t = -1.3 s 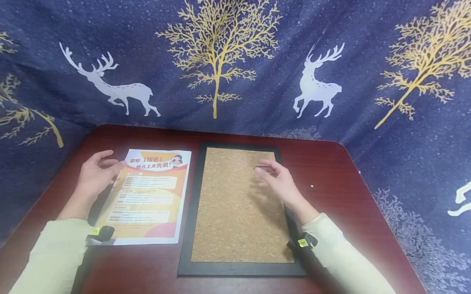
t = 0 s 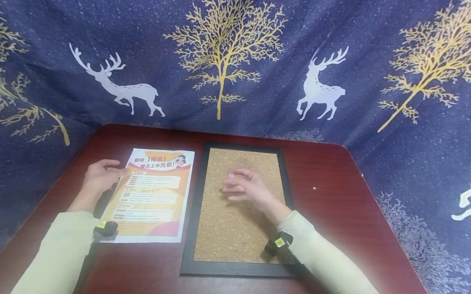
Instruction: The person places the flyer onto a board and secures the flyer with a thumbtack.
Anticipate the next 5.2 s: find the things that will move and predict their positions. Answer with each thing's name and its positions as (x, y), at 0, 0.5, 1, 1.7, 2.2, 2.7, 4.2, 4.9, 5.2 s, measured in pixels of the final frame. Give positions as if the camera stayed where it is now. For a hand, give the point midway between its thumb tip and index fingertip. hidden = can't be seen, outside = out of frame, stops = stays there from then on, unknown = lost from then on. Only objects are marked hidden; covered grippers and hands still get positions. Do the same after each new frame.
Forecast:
left hand: (120, 168) (128, 168) (130, 169) (130, 170) (132, 172) (127, 169) unknown
right hand: (227, 175) (217, 180) (208, 182) (200, 187) (196, 190) stops

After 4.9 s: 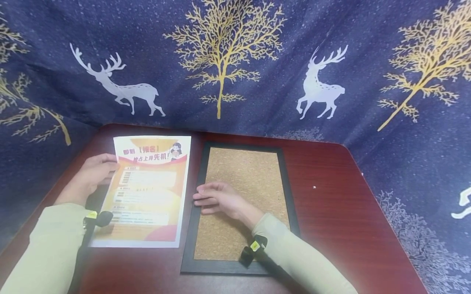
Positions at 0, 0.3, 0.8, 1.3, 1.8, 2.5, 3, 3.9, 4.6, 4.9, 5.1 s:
orange and white printed flyer: (146, 189) (150, 187) (156, 189) (159, 187) (165, 187) (178, 189) (190, 191) (203, 190) (210, 192) (214, 193) (215, 192)
left hand: (118, 162) (124, 160) (130, 158) (130, 156) (134, 157) (147, 161) (159, 162) (170, 162) (178, 165) (181, 166) (183, 166)
right hand: (196, 192) (193, 191) (185, 193) (185, 192) (194, 190) (209, 191) (219, 190) (232, 190) (240, 190) (243, 190) (245, 190)

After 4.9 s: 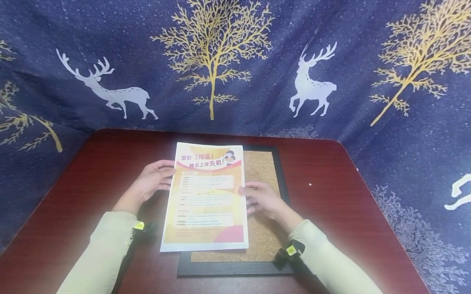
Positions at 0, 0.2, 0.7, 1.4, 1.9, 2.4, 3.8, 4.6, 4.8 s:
orange and white printed flyer: (208, 194) (210, 194) (215, 194) (225, 195) (230, 194) (236, 194) (244, 199) stops
left hand: (175, 168) (176, 168) (182, 168) (191, 168) (196, 168) (202, 168) (211, 170) stops
right hand: (238, 191) (239, 191) (245, 192) (253, 192) (259, 192) (265, 193) (276, 195) stops

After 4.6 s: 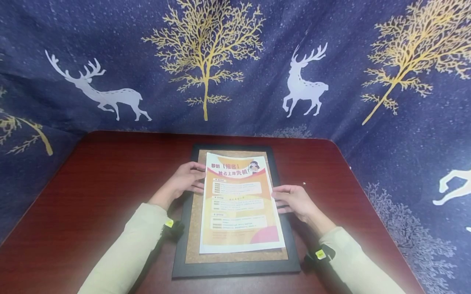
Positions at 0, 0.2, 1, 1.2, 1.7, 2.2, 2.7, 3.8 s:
left hand: (204, 172) (203, 171) (204, 170) (203, 169) (200, 171) (201, 172) (211, 181) (216, 198)
right hand: (271, 194) (271, 194) (271, 193) (270, 193) (278, 193) (305, 186) (308, 186) (304, 188)

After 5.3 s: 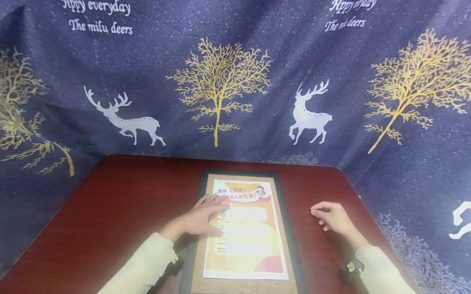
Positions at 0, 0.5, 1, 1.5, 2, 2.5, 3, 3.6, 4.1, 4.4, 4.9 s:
small silver thumbtack: (311, 211) (307, 207) (299, 207) (290, 206) (282, 204) (274, 201) (264, 198) (259, 193) (256, 190) (255, 189) (253, 187)
right hand: (311, 212) (308, 210) (300, 209) (291, 207) (284, 204) (275, 202) (265, 199) (259, 194) (256, 192) (255, 190) (252, 189)

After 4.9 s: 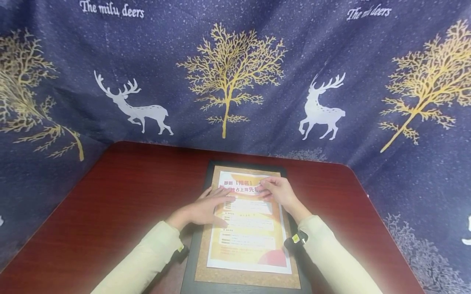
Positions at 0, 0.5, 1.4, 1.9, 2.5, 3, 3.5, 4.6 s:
small silver thumbtack: (261, 181) (259, 178) (253, 174) stops
right hand: (260, 183) (258, 181) (253, 175) stops

